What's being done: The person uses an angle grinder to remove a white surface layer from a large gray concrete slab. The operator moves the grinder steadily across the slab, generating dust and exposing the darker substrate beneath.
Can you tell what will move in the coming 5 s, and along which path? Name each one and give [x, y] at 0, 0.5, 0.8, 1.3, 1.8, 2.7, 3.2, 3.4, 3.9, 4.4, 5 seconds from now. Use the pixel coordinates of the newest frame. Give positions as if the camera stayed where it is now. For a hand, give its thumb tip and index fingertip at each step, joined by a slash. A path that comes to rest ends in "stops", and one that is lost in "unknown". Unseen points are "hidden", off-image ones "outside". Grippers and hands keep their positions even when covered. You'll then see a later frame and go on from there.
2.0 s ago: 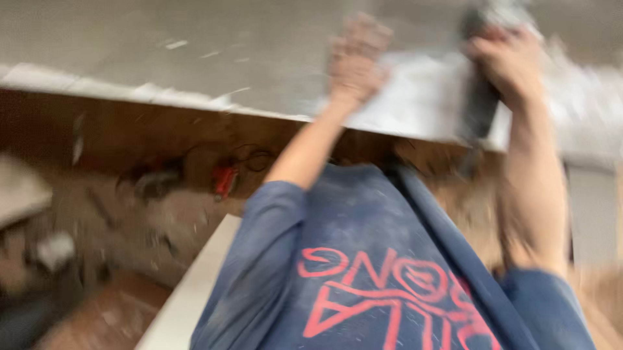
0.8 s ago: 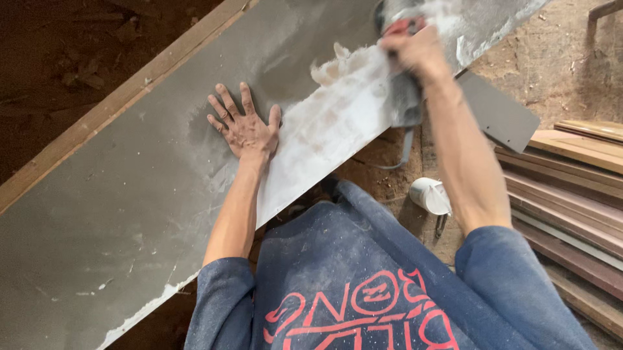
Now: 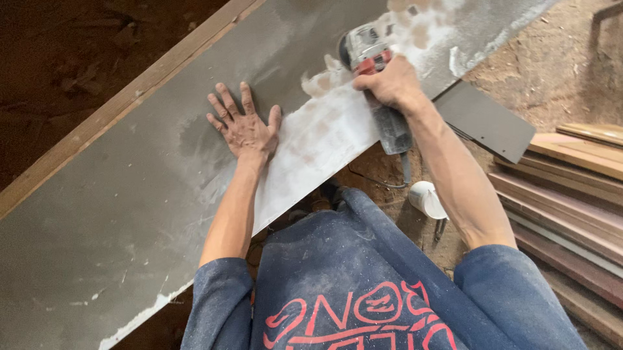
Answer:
gray and red angle grinder: [380, 89] [395, 90] [402, 57] [411, 32] [397, 50] outside [431, 26] outside outside [413, 20] [380, 39]
left hand: [278, 111]/[240, 82] [273, 110]/[236, 80] [273, 112]/[237, 82] [278, 115]/[243, 87] [286, 101]/[251, 73] [293, 99]/[260, 70] [290, 99]/[258, 71] [287, 100]/[255, 72] [283, 104]/[250, 76] [280, 101]/[246, 72] [295, 85]/[258, 56]
right hand: [361, 82]/[378, 67] [379, 77]/[400, 64] [385, 41]/[408, 33] [386, 23]/[402, 14] [381, 38]/[386, 30] outside [413, 15]/[424, 6] outside outside [391, 18]/outside [359, 40]/[370, 26]

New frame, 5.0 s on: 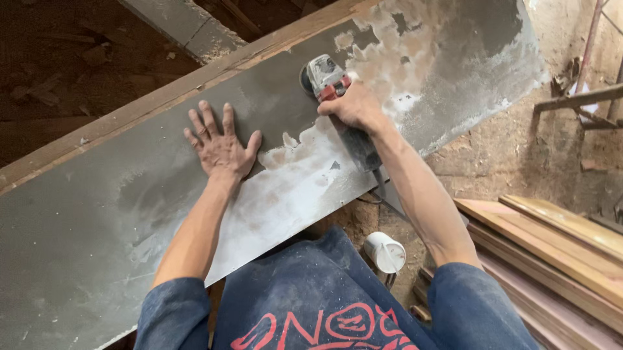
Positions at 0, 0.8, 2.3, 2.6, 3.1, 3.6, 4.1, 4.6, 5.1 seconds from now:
gray and red angle grinder: [344, 113] [427, 64] [406, 72] [394, 66] [369, 66] [348, 81] [370, 57] [315, 93] [371, 64]
left hand: [260, 137]/[227, 105] [270, 131]/[243, 100] [274, 126]/[241, 97] [273, 126]/[242, 97] [274, 126]/[243, 98] [273, 129]/[242, 100] [277, 130]/[244, 102] [283, 125]/[243, 97] [284, 126]/[246, 99]
right hand: [324, 112]/[336, 99] [410, 51]/[419, 40] [385, 66]/[395, 55] [375, 59]/[380, 53] [346, 62]/[360, 49] [323, 81]/[342, 53] [349, 53]/[356, 47] [289, 92]/[310, 57] [349, 62]/[358, 55]

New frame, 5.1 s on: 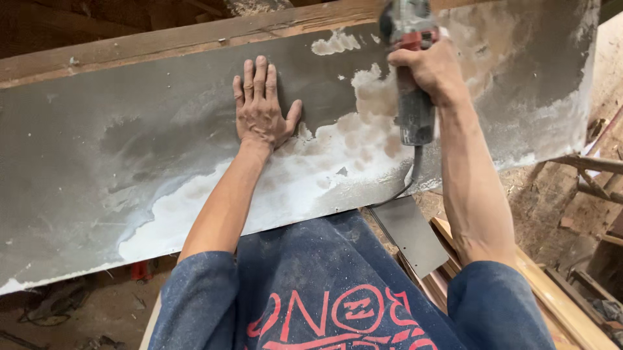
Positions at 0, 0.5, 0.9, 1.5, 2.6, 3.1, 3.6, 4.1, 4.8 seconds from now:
gray and red angle grinder: [413, 70] [408, 65] [344, 77] [392, 70] [410, 105] [386, 92] [382, 81] [387, 107] [380, 101]
left hand: [300, 103]/[269, 61] [305, 101]/[274, 59] [306, 96]/[272, 51] [301, 97]/[267, 53] [298, 93]/[266, 49] [300, 92]/[269, 48] [305, 94]/[272, 50] [301, 95]/[271, 53] [289, 86]/[265, 48]
right hand: [391, 60]/[402, 55] [387, 48]/[394, 44] [318, 66]/[349, 42] [364, 59]/[380, 42] [389, 92]/[405, 84] [368, 72]/[385, 63] [363, 67]/[382, 56] [363, 99]/[388, 81] [361, 90]/[376, 75]

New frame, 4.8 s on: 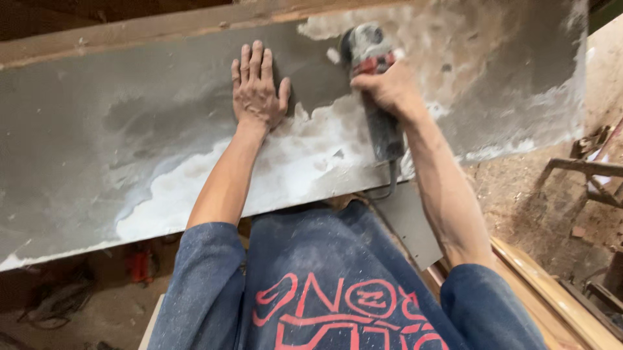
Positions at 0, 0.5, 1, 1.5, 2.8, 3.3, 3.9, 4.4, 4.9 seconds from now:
gray and red angle grinder: [377, 92] [382, 105] [368, 119] [366, 132] [364, 118] [369, 110] [374, 95] [353, 91] [374, 71]
left hand: [289, 79]/[266, 43] [268, 122]/[243, 85] [272, 117]/[245, 80] [269, 117]/[244, 81] [275, 116]/[250, 82] [277, 116]/[252, 82] [277, 120]/[252, 86] [277, 122]/[253, 89] [278, 125]/[255, 93]
right hand: [358, 81]/[373, 68] [361, 91]/[369, 85] [347, 107]/[370, 100] [337, 126]/[352, 116] [340, 110]/[361, 100] [345, 102]/[363, 90] [345, 87]/[363, 77] [333, 67]/[352, 48] [348, 60]/[367, 47]

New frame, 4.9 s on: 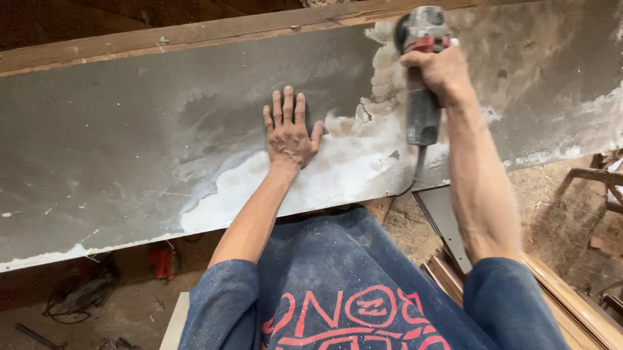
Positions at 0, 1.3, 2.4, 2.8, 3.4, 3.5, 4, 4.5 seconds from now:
gray and red angle grinder: [422, 75] [397, 68] [385, 74] [381, 63] [395, 70] [400, 85] [397, 85] [409, 90]
left hand: [320, 126]/[299, 94] [322, 128]/[302, 95] [332, 120]/[309, 86] [329, 119]/[302, 85] [329, 117]/[299, 81] [330, 116]/[300, 81] [329, 114]/[299, 79] [338, 101]/[312, 69]
right hand: [398, 64]/[416, 52] [371, 54]/[384, 49] [364, 61]/[375, 47] [349, 53]/[362, 46] [369, 62]/[383, 51] [378, 70]/[387, 61] [364, 80]/[380, 65] [390, 84]/[399, 79]

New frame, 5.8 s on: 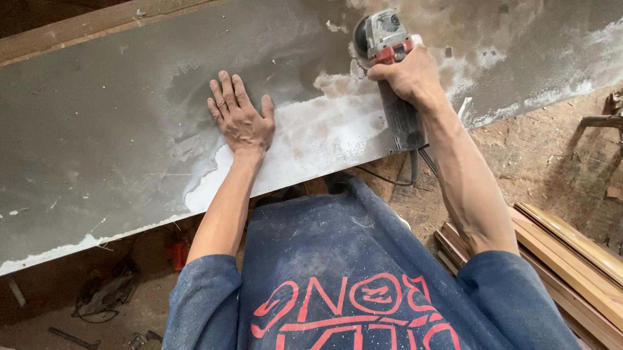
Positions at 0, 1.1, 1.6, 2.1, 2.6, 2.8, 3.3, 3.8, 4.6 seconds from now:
gray and red angle grinder: [395, 80] [390, 76] [378, 94] [414, 70] [372, 69] [381, 69] [368, 60] [396, 40] [382, 26]
left hand: [268, 96]/[231, 70] [269, 95]/[234, 70] [271, 100]/[237, 75] [259, 105]/[227, 80] [265, 100]/[234, 75] [275, 96]/[241, 71] [282, 91]/[247, 65] [285, 93]/[250, 67] [286, 96]/[252, 71]
right hand: [367, 79]/[395, 54] [362, 81]/[385, 60] [359, 87]/[386, 61] [394, 55]/[420, 44] [342, 58]/[358, 43] [356, 59]/[382, 38] [352, 56]/[366, 34] [372, 33]/[390, 16] [350, 21]/[365, 5]

